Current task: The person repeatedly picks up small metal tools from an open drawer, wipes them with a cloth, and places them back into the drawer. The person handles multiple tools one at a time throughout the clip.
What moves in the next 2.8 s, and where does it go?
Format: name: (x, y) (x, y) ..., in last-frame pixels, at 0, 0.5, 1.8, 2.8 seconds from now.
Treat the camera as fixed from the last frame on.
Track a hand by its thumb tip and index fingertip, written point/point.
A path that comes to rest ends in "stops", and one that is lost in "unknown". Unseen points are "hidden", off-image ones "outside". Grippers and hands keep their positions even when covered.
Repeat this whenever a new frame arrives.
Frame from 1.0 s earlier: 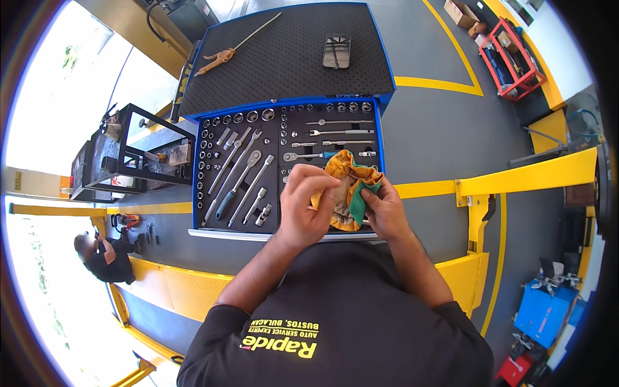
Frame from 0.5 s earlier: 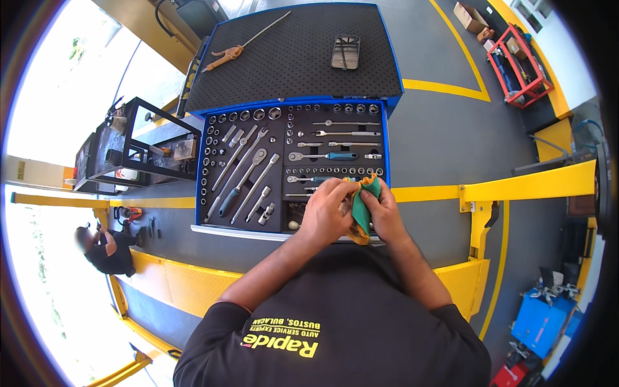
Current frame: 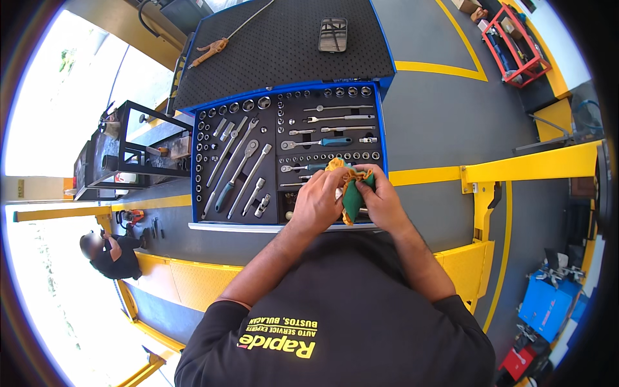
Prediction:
yellow and green cloth: (350, 192) (351, 185) (352, 203) (353, 205)
small chrome socket: hidden (328, 181) (315, 93) (316, 96)
left hand: (345, 192)/(347, 171) (337, 179)/(334, 161) (319, 95)/(314, 89) (323, 98)/(315, 93)
right hand: (359, 181)/(357, 172) (365, 181)/(354, 171) (364, 196)/(360, 190) (364, 195)/(360, 189)

